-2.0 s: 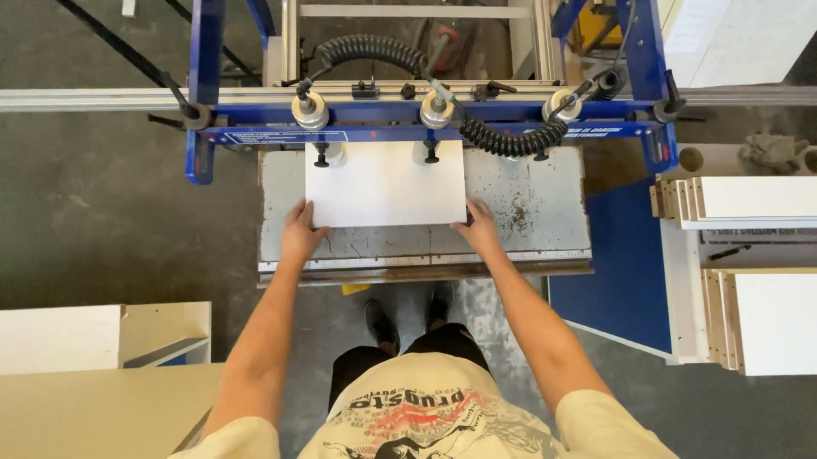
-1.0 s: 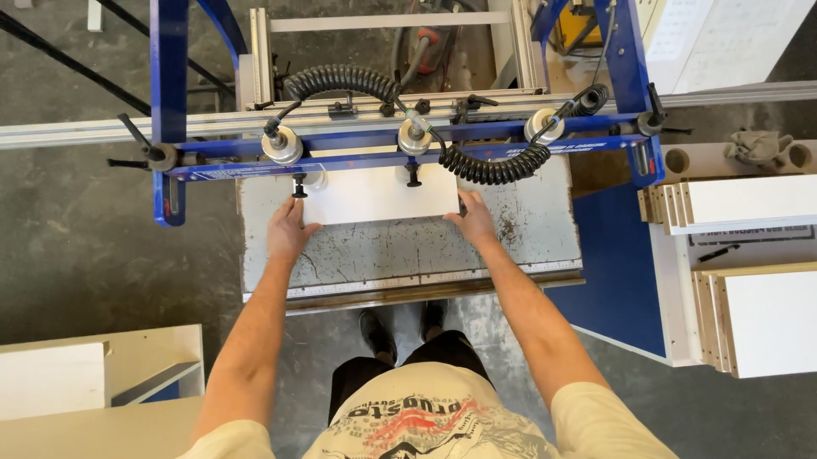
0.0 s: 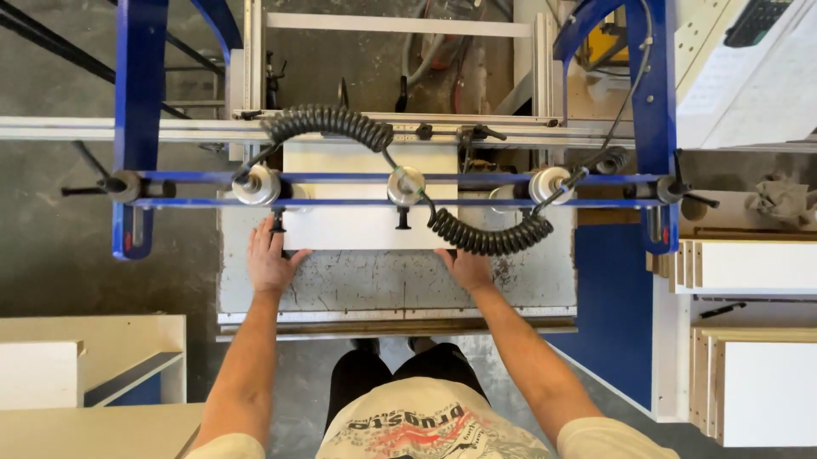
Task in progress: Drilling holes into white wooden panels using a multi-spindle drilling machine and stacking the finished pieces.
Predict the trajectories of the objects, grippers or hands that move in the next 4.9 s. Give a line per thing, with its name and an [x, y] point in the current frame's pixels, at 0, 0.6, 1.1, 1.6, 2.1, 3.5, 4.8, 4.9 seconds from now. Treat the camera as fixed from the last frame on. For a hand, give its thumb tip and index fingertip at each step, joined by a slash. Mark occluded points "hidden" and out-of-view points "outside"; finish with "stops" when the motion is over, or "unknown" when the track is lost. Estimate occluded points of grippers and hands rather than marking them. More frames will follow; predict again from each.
white wooden panel: [370, 195] [373, 190] [371, 190] [372, 190] [371, 188] [371, 190] [380, 292] [381, 314]
left hand: [313, 249]/[282, 224] [316, 246]/[284, 219] [316, 246]/[284, 216] [317, 247]/[284, 215] [315, 247]/[284, 216] [315, 246]/[282, 217] [311, 285]/[295, 285] [309, 304]/[290, 308]
right hand: [433, 249]/[456, 219] [436, 243]/[461, 215] [436, 245]/[459, 226] [440, 246]/[461, 218] [437, 243]/[457, 224] [437, 245]/[460, 221] [451, 285]/[467, 278] [461, 300]/[474, 293]

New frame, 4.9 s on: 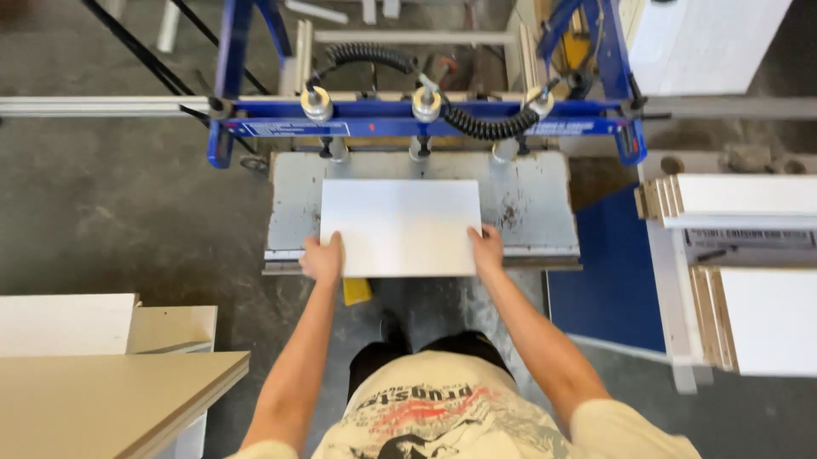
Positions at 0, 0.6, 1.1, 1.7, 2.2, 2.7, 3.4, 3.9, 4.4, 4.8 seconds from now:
white wooden panel: [401, 227] [463, 347] outside outside outside outside outside outside outside hidden
left hand: [338, 235]/[321, 244] [466, 380]/[440, 355] outside outside outside outside outside outside outside outside
right hand: [469, 227]/[480, 227] [554, 386]/[546, 382] outside outside outside outside outside outside outside outside

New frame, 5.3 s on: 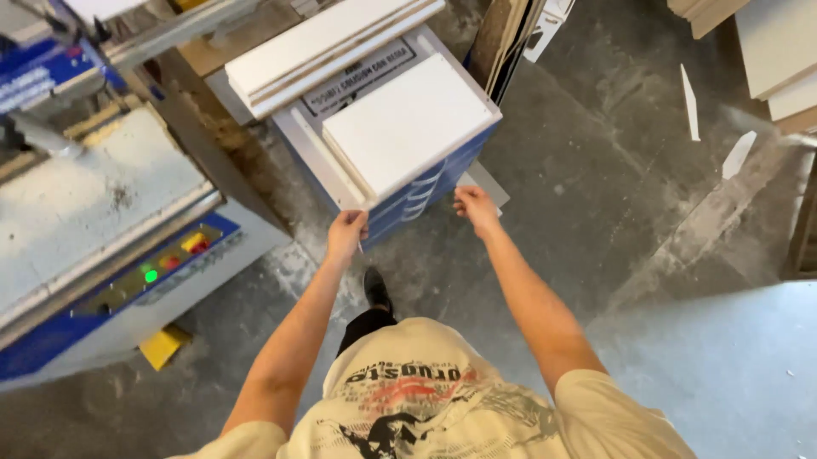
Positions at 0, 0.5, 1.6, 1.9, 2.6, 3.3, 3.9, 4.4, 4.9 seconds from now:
white wooden panel: [403, 124] [405, 128] [277, 287] [80, 350] outside outside outside outside outside
left hand: [364, 213]/[362, 215] [364, 164]/[350, 172] [221, 337]/[237, 326] outside/[36, 455] outside outside outside outside outside
right hand: [457, 189]/[460, 190] [475, 121]/[485, 120] [277, 214]/[267, 211] [130, 263]/[135, 241] [40, 257]/[73, 234] outside/[16, 230] outside outside outside

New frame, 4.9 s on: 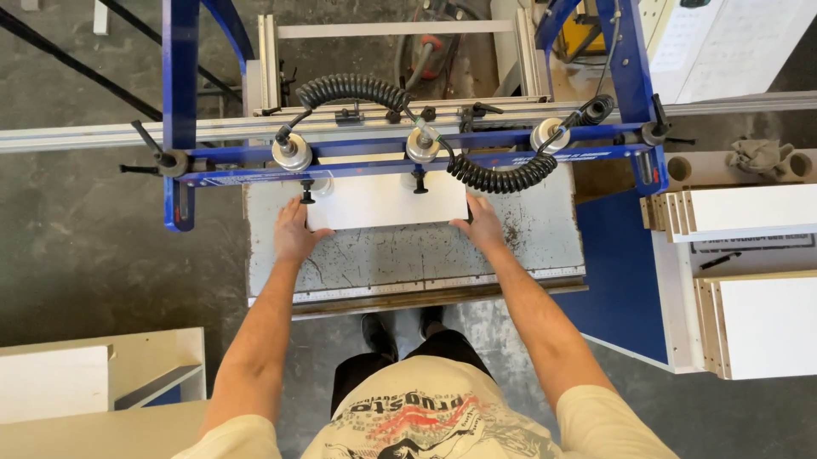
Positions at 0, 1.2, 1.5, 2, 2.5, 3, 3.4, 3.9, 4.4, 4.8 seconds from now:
right hand: [449, 220]/[463, 191] [452, 192]/[463, 174] [453, 193]/[464, 175] [454, 193]/[464, 175] [452, 194]/[462, 176] [453, 198]/[464, 179] [454, 200]/[464, 180] [455, 202]/[464, 182] [454, 204]/[466, 180] [452, 224]/[473, 195]

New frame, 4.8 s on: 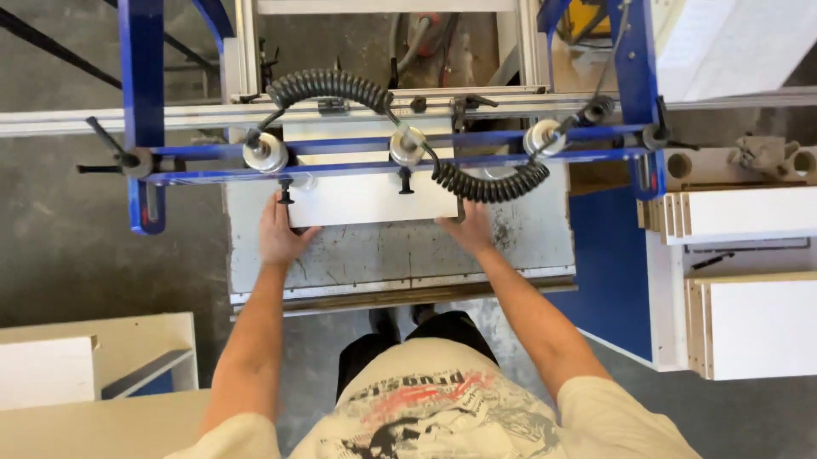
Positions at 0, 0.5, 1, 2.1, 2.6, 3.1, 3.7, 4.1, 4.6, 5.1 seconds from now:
white wooden panel: [370, 173] [376, 230] [382, 312] outside outside outside outside outside outside hidden
left hand: [322, 223]/[283, 191] [315, 234]/[294, 231] [270, 311]/[279, 318] outside outside outside outside outside outside outside
right hand: [440, 226]/[464, 194] [432, 242]/[460, 234] [454, 322]/[475, 300] outside outside outside outside outside outside outside

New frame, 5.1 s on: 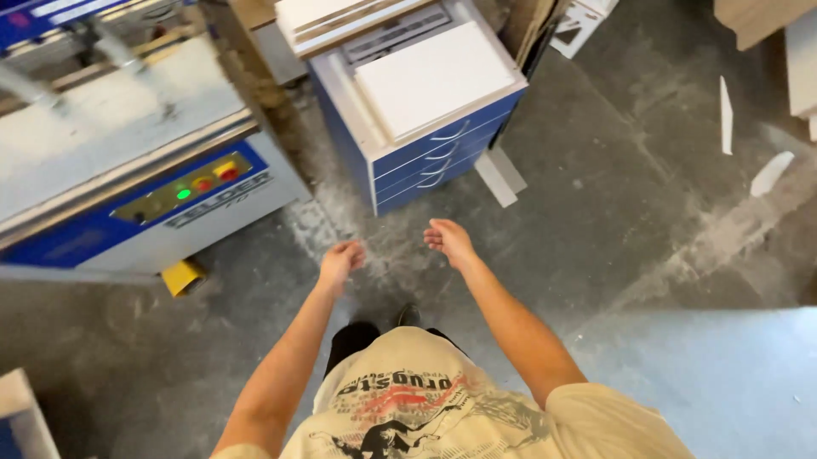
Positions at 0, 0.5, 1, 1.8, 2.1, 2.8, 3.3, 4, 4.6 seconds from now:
black flip stop lever: hidden hidden hidden hidden hidden hidden [45, 12] outside outside
left hand: [359, 245]/[359, 245] [384, 111]/[369, 113] [373, 101]/[364, 111] [375, 100]/[358, 114] [274, 144]/[275, 150] [7, 140]/[15, 143] outside outside outside
right hand: [431, 221]/[431, 223] [492, 95]/[501, 96] [491, 76]/[502, 84] [499, 63]/[507, 63] [329, 108]/[332, 117] [84, 71]/[86, 72] [61, 44]/[60, 38] outside outside

